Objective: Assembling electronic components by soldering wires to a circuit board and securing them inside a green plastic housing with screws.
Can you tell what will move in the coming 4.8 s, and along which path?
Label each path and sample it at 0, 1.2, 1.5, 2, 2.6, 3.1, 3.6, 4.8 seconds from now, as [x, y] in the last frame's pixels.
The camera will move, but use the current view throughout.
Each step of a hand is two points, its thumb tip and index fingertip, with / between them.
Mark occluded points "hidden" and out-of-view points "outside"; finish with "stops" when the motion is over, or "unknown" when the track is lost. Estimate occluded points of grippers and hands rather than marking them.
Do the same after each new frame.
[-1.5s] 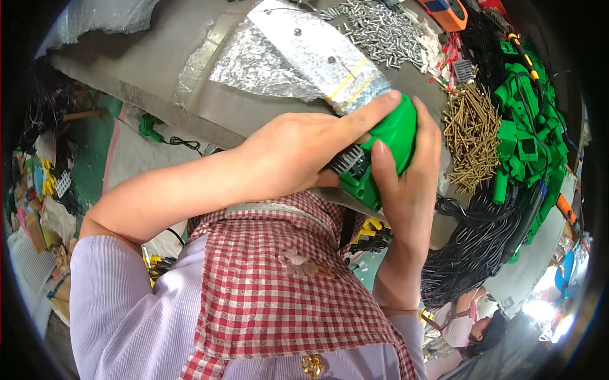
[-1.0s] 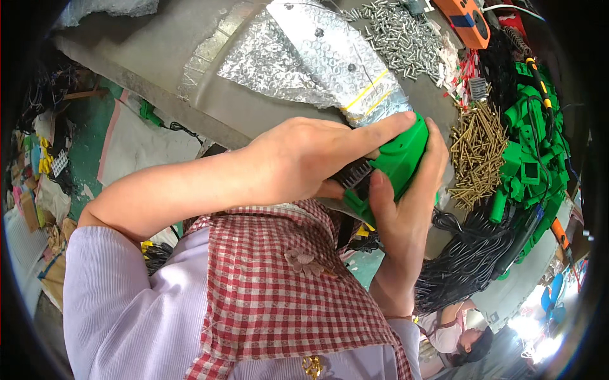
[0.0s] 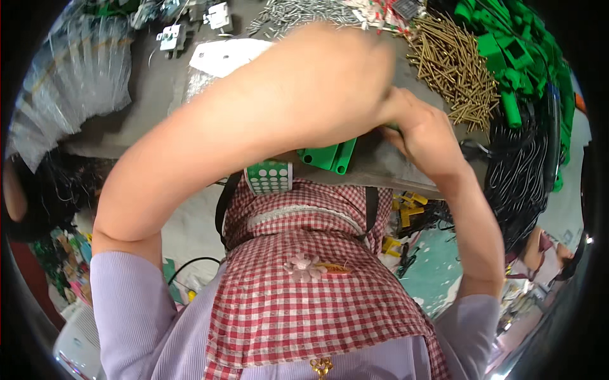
green pipe welder with metal plate and black cord: [328, 152] [345, 99] stops
small silver screw: hidden hidden hidden hidden [369, 171] [361, 179] [353, 187] [353, 187]
left hand: [388, 119]/[384, 64] [248, 28]/[258, 16] [267, 17]/[268, 10] [318, 184]/[325, 173] [326, 183]/[332, 164] [347, 195]/[368, 166] [346, 108]/[358, 80] [418, 125]/[419, 110]
right hand: [384, 133]/[384, 93] [376, 26]/[375, 15] [383, 55]/[379, 45] [378, 53]/[374, 44] [367, 175]/[364, 169] [365, 68]/[359, 58] [376, 36]/[371, 31] [407, 147]/[416, 131]

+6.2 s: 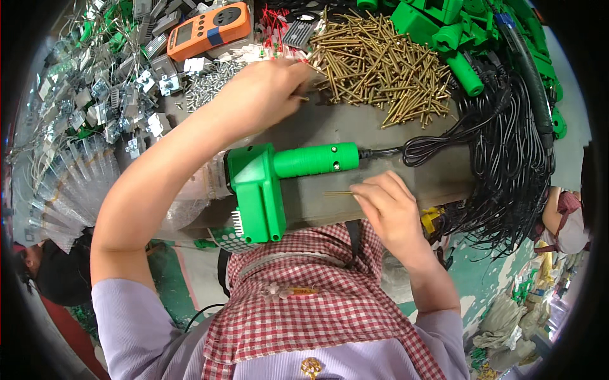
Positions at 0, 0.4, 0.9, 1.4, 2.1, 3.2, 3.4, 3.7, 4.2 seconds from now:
green pipe welder with metal plate and black cord: [253, 173] [253, 173] [253, 173] [253, 173] [274, 215] [261, 164] [255, 165] [257, 161] [262, 164]
dark electric screwdriver: [530, 81] [530, 81] [530, 81] [530, 81] [479, 132] [409, 99] [392, 94] [395, 119] [381, 125]
long brass screw: [340, 193] [306, 189] hidden hidden hidden hidden hidden hidden hidden
left hand: [299, 97]/[298, 85] [278, 110]/[291, 96] [279, 144]/[307, 132] [264, 163]/[265, 152] [336, 168]/[332, 139] [340, 183]/[341, 152] [334, 188]/[337, 156] [334, 181]/[335, 158] [346, 184]/[334, 165]
right hand: [360, 201]/[359, 190] [327, 202]/[328, 192] [295, 200]/[287, 174] [493, 90]/[498, 73] [507, 127]/[482, 54] [435, 158]/outside [428, 151]/outside [427, 193]/[382, 0] [369, 187]/[350, 23]

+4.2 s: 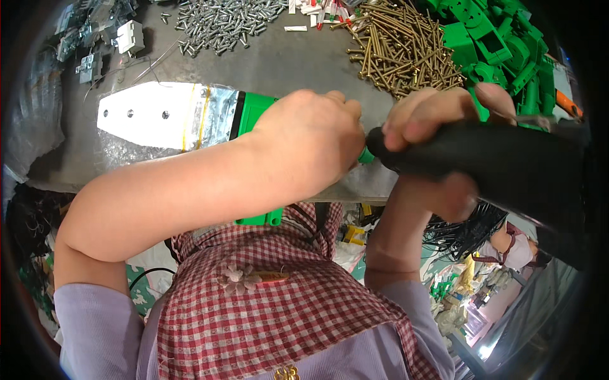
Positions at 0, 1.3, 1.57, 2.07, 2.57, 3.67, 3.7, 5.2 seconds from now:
green pipe welder with metal plate and black cord: [255, 116] [309, 164] [302, 128] [308, 128] [289, 133] [287, 180] [292, 186] [275, 180]
dark electric screwdriver: [485, 161] [460, 294] [460, 269] [433, 323] [422, 313] [497, 307] [508, 264] [429, 177]
left hand: [343, 164]/[334, 140] [366, 114]/[363, 94] [309, 148]/[331, 64] [318, 148]/[335, 66] [273, 126]/[332, 89] [264, 170]/[328, 140] [262, 181]/[327, 155] [251, 201]/[253, 85]
right hand: [475, 220]/[489, 52] [396, 337]/[509, 172] [399, 324]/[488, 150] [357, 363]/[508, 189] [357, 364]/[524, 190] [456, 379]/[480, 192] [496, 358]/[462, 190] [479, 189]/[468, 159]

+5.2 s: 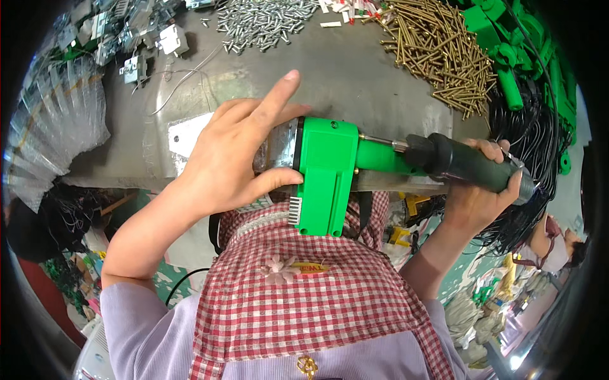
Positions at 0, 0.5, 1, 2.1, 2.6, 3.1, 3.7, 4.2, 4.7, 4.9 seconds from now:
green pipe welder with metal plate and black cord: [326, 160] [328, 158] [327, 160] [321, 158] [332, 161] [335, 159] [338, 138] [132, 355] [173, 217] [163, 217]
dark electric screwdriver: [471, 166] [460, 158] [468, 162] [452, 184] [459, 190] [462, 189] [567, 148] stops
left hand: [301, 191]/[298, 77] [302, 192]/[304, 72] [302, 195]/[310, 75] [297, 184]/[301, 109] [296, 183]/[314, 115] [297, 183]/[316, 112] [320, 152]/[371, 96] outside/[208, 256] [133, 224]/[138, 231] [147, 217]/[150, 222]
right hand: [519, 176]/[506, 145] [508, 168]/[499, 139] [515, 169]/[506, 139] [510, 198]/[500, 160] [508, 200]/[501, 170] [510, 205]/[503, 172] [512, 134]/[513, 105] [443, 156]/[433, 122] outside outside

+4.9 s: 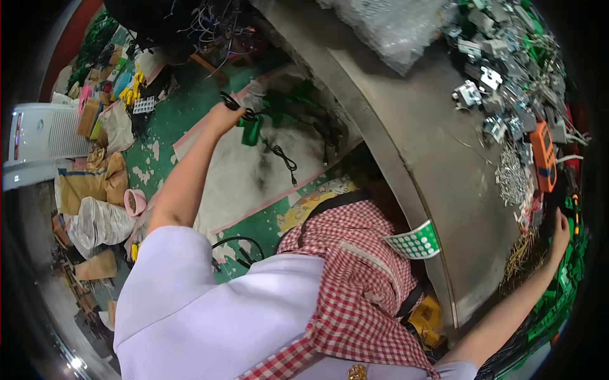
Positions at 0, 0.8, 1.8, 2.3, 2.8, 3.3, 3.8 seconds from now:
bubble-wrapped heating plate with white wires: hidden [427, 5] [470, 201] [466, 203] [453, 216] [485, 257] [485, 257]
black plastic ring: hidden [469, 259] [478, 285] [474, 257] [458, 261] [487, 276] [487, 276]
green plastic housing half with handle: hidden hidden [561, 295] [561, 295] [561, 295] hidden [508, 201]
left hand: [243, 111]/[236, 116] outside [474, 258]/[478, 249] [448, 251]/[492, 245] [441, 264]/[475, 254] [457, 300]/[503, 268] [513, 229]/[514, 206]
right hand: [558, 211]/[555, 213] [444, 270]/[462, 251] [460, 290]/[481, 276] [470, 260]/[501, 242] [552, 312]/[550, 317] unknown

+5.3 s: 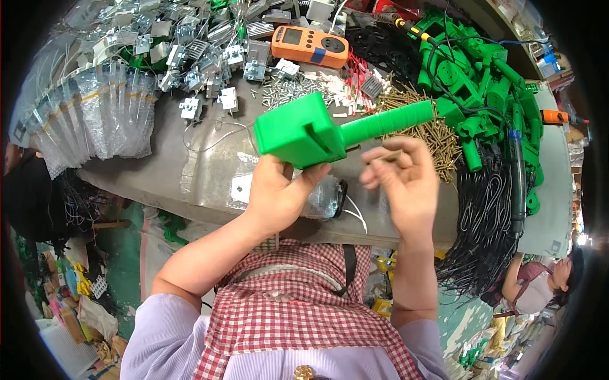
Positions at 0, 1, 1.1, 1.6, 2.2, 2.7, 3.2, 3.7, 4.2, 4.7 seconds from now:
dark electric screwdriver: [518, 180] [518, 180] [518, 180] [518, 180] [518, 180] [523, 191] [439, 214] [436, 211] [433, 211] hidden
bubble-wrapped heating plate with white wires: [304, 198] [261, 188] [257, 187] [253, 189] [248, 186] [250, 190] [248, 182] stops
black plastic ring: [341, 198] [333, 196] [332, 196] [332, 197] hidden hidden [314, 207] [307, 206] stops
green plastic housing half with handle: [309, 133] [363, 202] [360, 196] [356, 184] [334, 187] [340, 200] [335, 197] [327, 197] stops
long brass screw: [386, 156] hidden hidden hidden hidden hidden [354, 224] [348, 226] stops
left hand: [325, 171]/[321, 144] [336, 225]/[340, 183] [331, 211]/[335, 175] [326, 221]/[333, 170] [323, 212]/[323, 171] [318, 224]/[324, 182] [319, 219]/[324, 177] [313, 220]/[318, 178] stops
right hand: [376, 155]/[379, 146] [377, 236]/[382, 197] [365, 236]/[370, 207] [395, 209]/[378, 178] [431, 175]/[438, 145] [528, 193]/[524, 174] [479, 209]/[467, 187] stops

